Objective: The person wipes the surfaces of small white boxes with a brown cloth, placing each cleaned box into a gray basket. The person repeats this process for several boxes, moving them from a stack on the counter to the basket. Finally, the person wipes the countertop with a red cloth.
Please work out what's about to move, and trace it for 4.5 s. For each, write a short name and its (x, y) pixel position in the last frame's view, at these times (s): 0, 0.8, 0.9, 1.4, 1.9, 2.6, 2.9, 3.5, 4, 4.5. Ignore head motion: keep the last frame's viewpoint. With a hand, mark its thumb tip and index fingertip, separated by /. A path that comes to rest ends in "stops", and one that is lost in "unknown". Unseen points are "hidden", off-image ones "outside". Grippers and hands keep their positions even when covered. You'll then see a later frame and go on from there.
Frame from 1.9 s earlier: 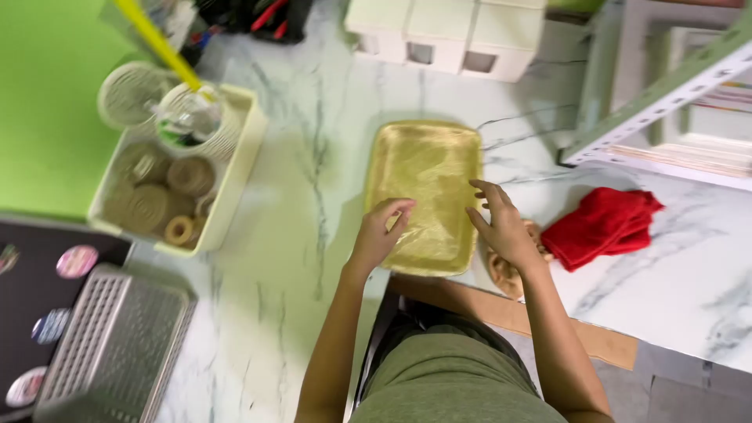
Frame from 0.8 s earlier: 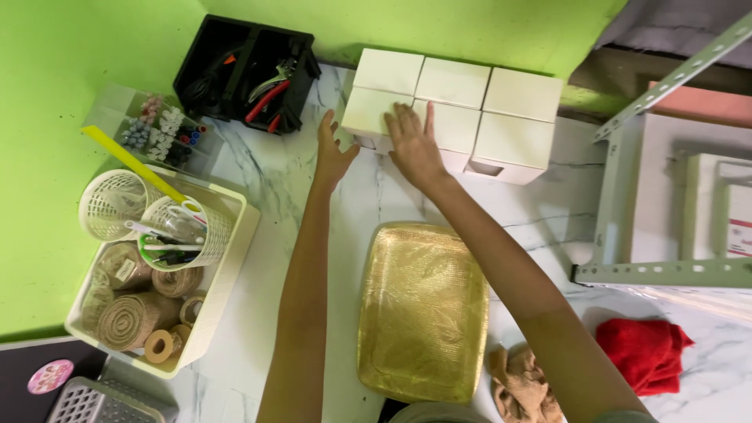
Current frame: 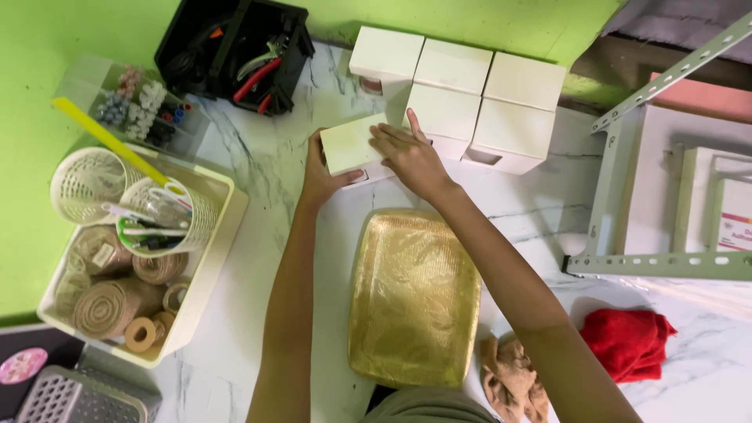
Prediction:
small white window box: (356, 149) (423, 322) (426, 332) (423, 333) (425, 340) (426, 344) (427, 340) (428, 318) stops
brown cloth: (512, 378) (515, 367) (517, 367) (446, 325) (465, 323) (458, 327) (465, 308) (422, 371) (434, 348) (432, 353)
left hand: (363, 175)/(332, 130) (417, 307)/(378, 273) (422, 318)/(380, 281) (428, 327)/(388, 293) (437, 327)/(395, 298) (440, 329)/(399, 299) (430, 320)/(390, 296) (409, 295)/(378, 278) stops
right hand: (386, 162)/(373, 142) (503, 383)/(503, 350) (513, 373)/(516, 347) (447, 336)/(442, 328) (454, 325)/(460, 311) (444, 325)/(454, 313) (452, 309)/(461, 296) (412, 369)/(407, 358) (434, 355)/(427, 341) (425, 369)/(419, 353)

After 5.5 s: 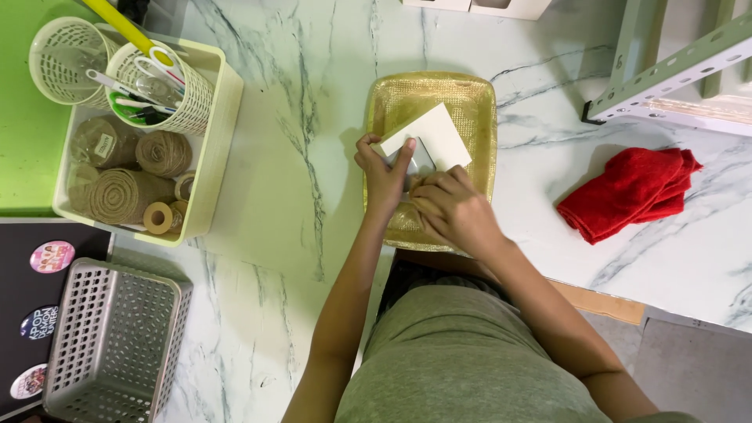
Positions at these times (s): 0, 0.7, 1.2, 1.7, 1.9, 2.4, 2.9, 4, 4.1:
small white window box: (427, 147) (425, 146) (425, 147) (416, 153) (418, 154) (423, 168) (433, 148) (434, 145) (435, 155)
brown cloth: (429, 203) (427, 198) (429, 193) (447, 143) (451, 171) (447, 127) (427, 170) (441, 159) (472, 130)
left hand: (412, 142)/(375, 135) (411, 140)/(374, 134) (416, 140)/(378, 132) (411, 143)/(377, 136) (408, 144)/(377, 134) (413, 162)/(384, 145) (435, 188)/(396, 158) (448, 193)/(385, 145) (452, 195)/(402, 144)
right hand: (418, 205)/(415, 196) (417, 205)/(414, 189) (416, 197)/(415, 185) (442, 162)/(441, 141) (450, 191)/(442, 176) (439, 110)/(438, 97) (416, 186)/(411, 180) (430, 167)/(414, 164) (461, 128)/(459, 126)

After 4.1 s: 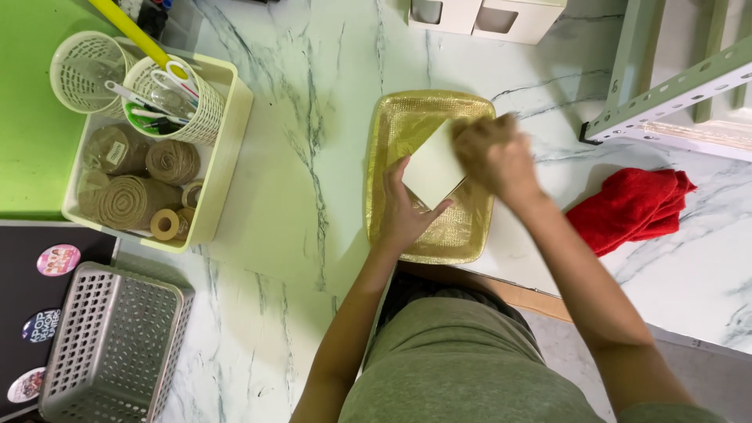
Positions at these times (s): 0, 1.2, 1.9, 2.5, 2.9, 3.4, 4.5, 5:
small white window box: (437, 166) (448, 158) (443, 161) (442, 174) (395, 190) (268, 286) (94, 354) (84, 357)
brown cloth: (474, 142) (470, 191) (482, 157) (506, 139) (488, 139) stops
left hand: (452, 205)/(405, 154) (450, 193)/(417, 138) (455, 194)/(419, 141) (445, 205)/(402, 147) (403, 228)/(342, 174) (271, 343)/(199, 312) (77, 419)/outside (87, 405)/(6, 404)
right hand: (463, 140)/(461, 138) (461, 185)/(460, 172) (456, 159)/(456, 146) (462, 150)/(452, 139) (447, 195)/(420, 152) (277, 311)/(204, 275) (91, 384)/(18, 363) (102, 379)/(27, 346)

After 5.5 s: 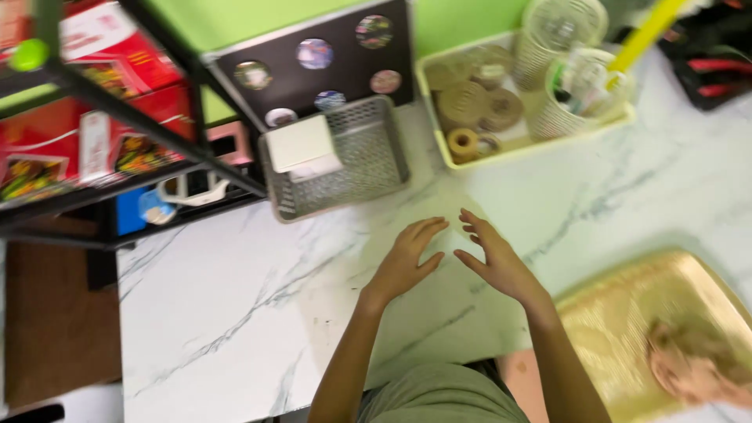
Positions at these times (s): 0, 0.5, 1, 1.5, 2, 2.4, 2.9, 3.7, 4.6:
small white window box with red item inside: outside outside outside outside outside outside outside (682, 342) (672, 332)
brown cloth: (698, 362) (693, 353) (713, 341) (741, 376) (741, 376) (741, 376) (741, 376) (728, 380) (642, 349)
left hand: (442, 257)/(446, 223) (582, 322)/(602, 306) (711, 325)/(737, 316) outside outside outside (739, 240)/outside (629, 355)/(617, 292) (623, 352)/(606, 289)
right hand: (456, 253)/(463, 210) (639, 348)/(692, 327) (730, 371)/outside outside outside outside outside (733, 394)/outside (629, 357)/(643, 353)

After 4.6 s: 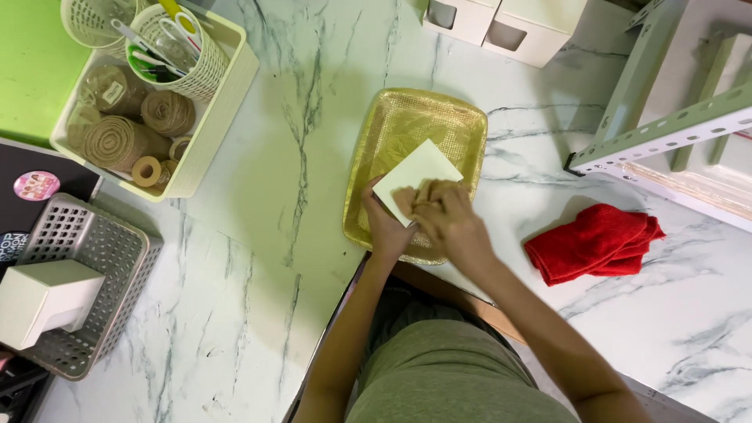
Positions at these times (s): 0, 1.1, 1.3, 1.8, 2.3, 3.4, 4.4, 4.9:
small white window box with red item inside: (416, 180) (413, 186) (417, 181) (407, 182) (400, 180) (410, 185) (413, 168) (402, 166)
brown cloth: (421, 206) (451, 178) (425, 217) (442, 168) (430, 154) (429, 141) (448, 205) (417, 220)
left hand: (428, 209)/(377, 178) (432, 212)/(382, 181) (428, 209)/(377, 180) (398, 180)/(373, 167) (404, 190)/(373, 160) (408, 195)/(379, 164) (397, 175)/(376, 167) (365, 171)/(377, 164)
right hand: (418, 220)/(421, 209) (451, 196)/(455, 182) (426, 227)/(421, 215) (439, 191)/(440, 173) (422, 169)/(418, 151) (440, 160)/(426, 147) (456, 215)/(442, 203) (416, 242)/(405, 235)

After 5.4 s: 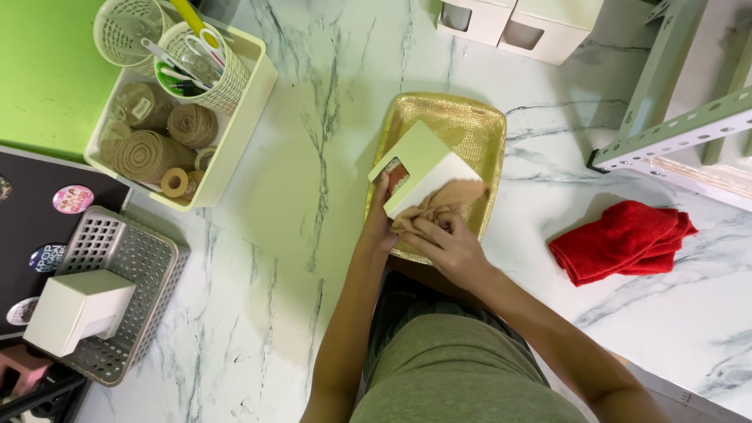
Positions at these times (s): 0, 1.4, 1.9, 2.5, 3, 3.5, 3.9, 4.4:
small white window box with red item inside: (423, 168) (413, 192) (422, 210) (422, 217) (388, 241) (328, 271) (246, 337) (257, 344)
brown cloth: (441, 204) (453, 178) (439, 178) (423, 175) (429, 197) (449, 193) stops
left hand: (383, 173)/(411, 169) (403, 205)/(391, 177) (416, 242)/(389, 170) (428, 249)/(383, 178) (389, 268)/(338, 215) (337, 295)/(307, 293) (259, 349)/(170, 359) (262, 392)/(198, 353)
right hand: (418, 238)/(411, 229) (457, 184)/(450, 167) (449, 194)/(444, 178) (421, 172)/(417, 159) (430, 212)/(422, 185) (357, 238)/(334, 218) (285, 342)/(241, 282) (285, 341)/(254, 291)

